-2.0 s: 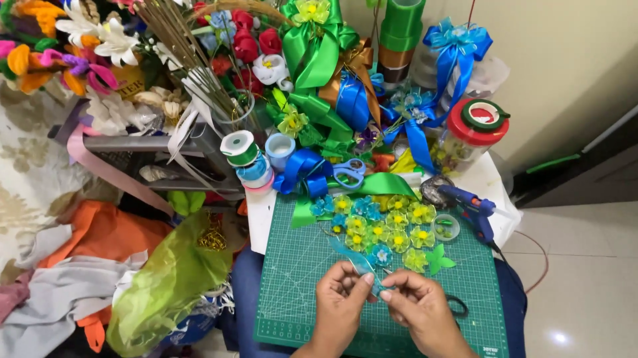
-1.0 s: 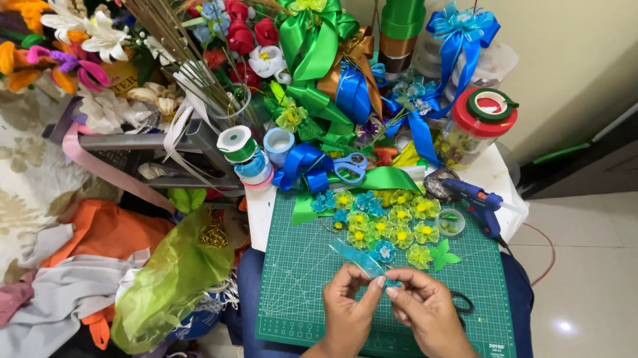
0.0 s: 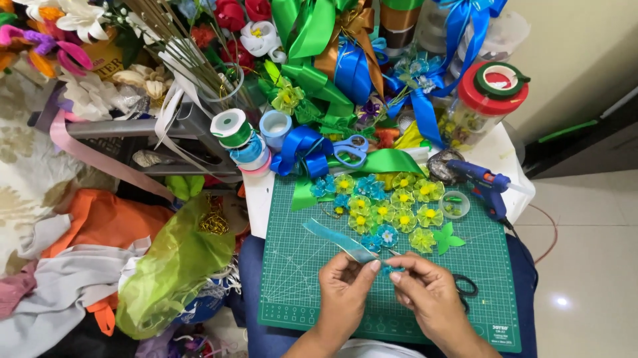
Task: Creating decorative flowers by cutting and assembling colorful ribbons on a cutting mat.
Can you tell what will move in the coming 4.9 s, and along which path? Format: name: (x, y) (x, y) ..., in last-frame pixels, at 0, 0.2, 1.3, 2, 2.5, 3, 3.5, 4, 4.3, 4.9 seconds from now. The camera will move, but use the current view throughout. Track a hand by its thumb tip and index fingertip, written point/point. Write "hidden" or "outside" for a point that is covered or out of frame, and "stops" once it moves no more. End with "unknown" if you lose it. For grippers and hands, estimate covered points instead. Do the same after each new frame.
sheer turquoise ribbon strip: (357, 250) (363, 249) (365, 252) (364, 253) (370, 255) (372, 253) (369, 249) (371, 247) (359, 251) (351, 280)

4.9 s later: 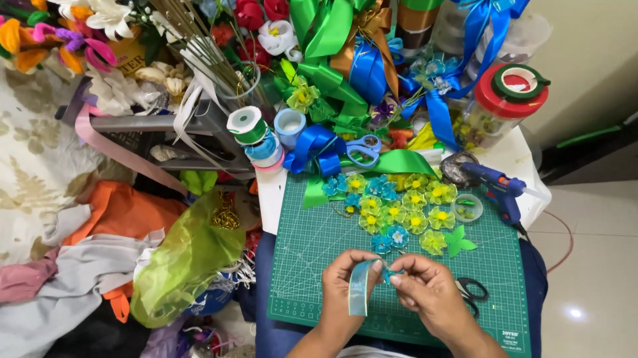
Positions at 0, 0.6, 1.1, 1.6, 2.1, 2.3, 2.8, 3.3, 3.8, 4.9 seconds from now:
sheer turquoise ribbon strip: (362, 277) (379, 266) (372, 248) (377, 250) (372, 248) (372, 249) (384, 253) (374, 252) (380, 252) (387, 254)
left hand: (382, 267)/(379, 264) (379, 265)/(378, 265) (384, 264)/(381, 264) (392, 267)/(390, 261) (388, 266)/(389, 263) (389, 266)/(388, 263) (396, 271)/(395, 265) (386, 262)/(387, 261) (392, 265)/(388, 264) (389, 259)/(388, 252)
right hand: (395, 280)/(391, 271) (393, 281)/(390, 271) (398, 281)/(395, 269) (402, 274)/(394, 258) (402, 274)/(394, 265) (401, 274)/(394, 264) (404, 273)/(399, 263) (401, 276)/(393, 265) (401, 279)/(398, 271) (404, 270)/(397, 259)

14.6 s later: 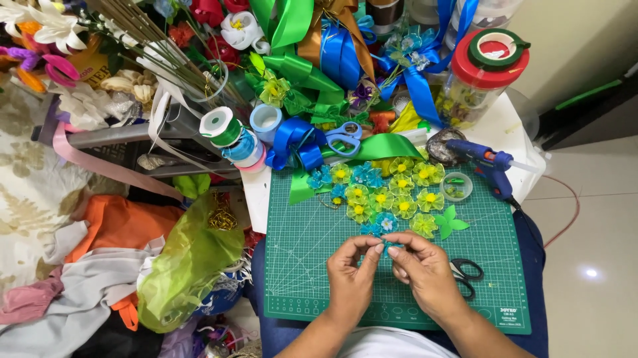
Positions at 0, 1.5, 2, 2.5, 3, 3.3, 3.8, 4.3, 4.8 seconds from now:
sheer turquoise ribbon strip: (387, 246) (384, 254) (388, 248) (391, 240) (393, 246) (394, 250) (400, 261) (408, 281) (406, 280)
left hand: (382, 250)/(381, 246) (377, 249)/(380, 246) (382, 252)/(387, 249) (388, 249)/(390, 243) (390, 255)/(393, 249) (394, 260)/(397, 253) (397, 270)/(398, 261) (401, 279)/(402, 271) (397, 279)/(400, 271)
right hand: (392, 254)/(385, 241) (389, 258)/(385, 248) (392, 254)/(390, 243) (399, 248)/(392, 235) (394, 252)/(397, 246) (400, 254)/(400, 247) (409, 263)/(408, 258) (405, 270)/(406, 269) (419, 239)/(415, 241)

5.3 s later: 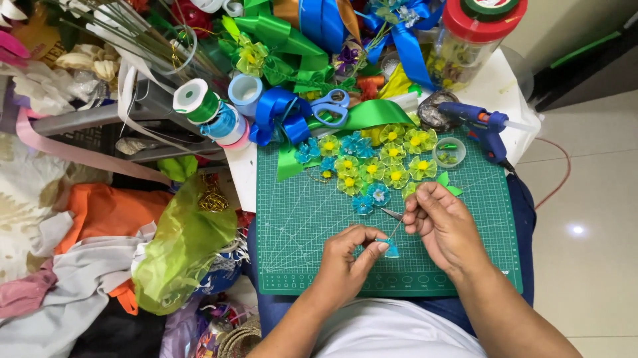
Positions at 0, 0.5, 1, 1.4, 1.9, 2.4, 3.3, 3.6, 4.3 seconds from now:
sheer turquoise ribbon strip: (390, 249) (384, 249) (386, 250) (387, 251) (383, 248) (381, 245) (375, 238) (375, 232) (386, 228)
thin needle with thread: (404, 218) (405, 207) (411, 204) hidden hidden hidden hidden hidden hidden
left hand: (383, 248)/(384, 241) (378, 247)/(378, 241) (379, 250)/(379, 244) (382, 250)/(380, 244) (377, 247)/(377, 243) (376, 245)/(376, 240) (369, 237)/(370, 233) (370, 232)/(369, 228) (379, 228)/(379, 231)
right hand: (422, 193)/(417, 194) (428, 183)/(424, 183) (428, 183)/(426, 182) (438, 180)/(435, 179) (455, 173)/(451, 172) (463, 171)/(460, 170) (452, 172)/(451, 169) (446, 187)/(446, 181) (395, 242)/(393, 243)

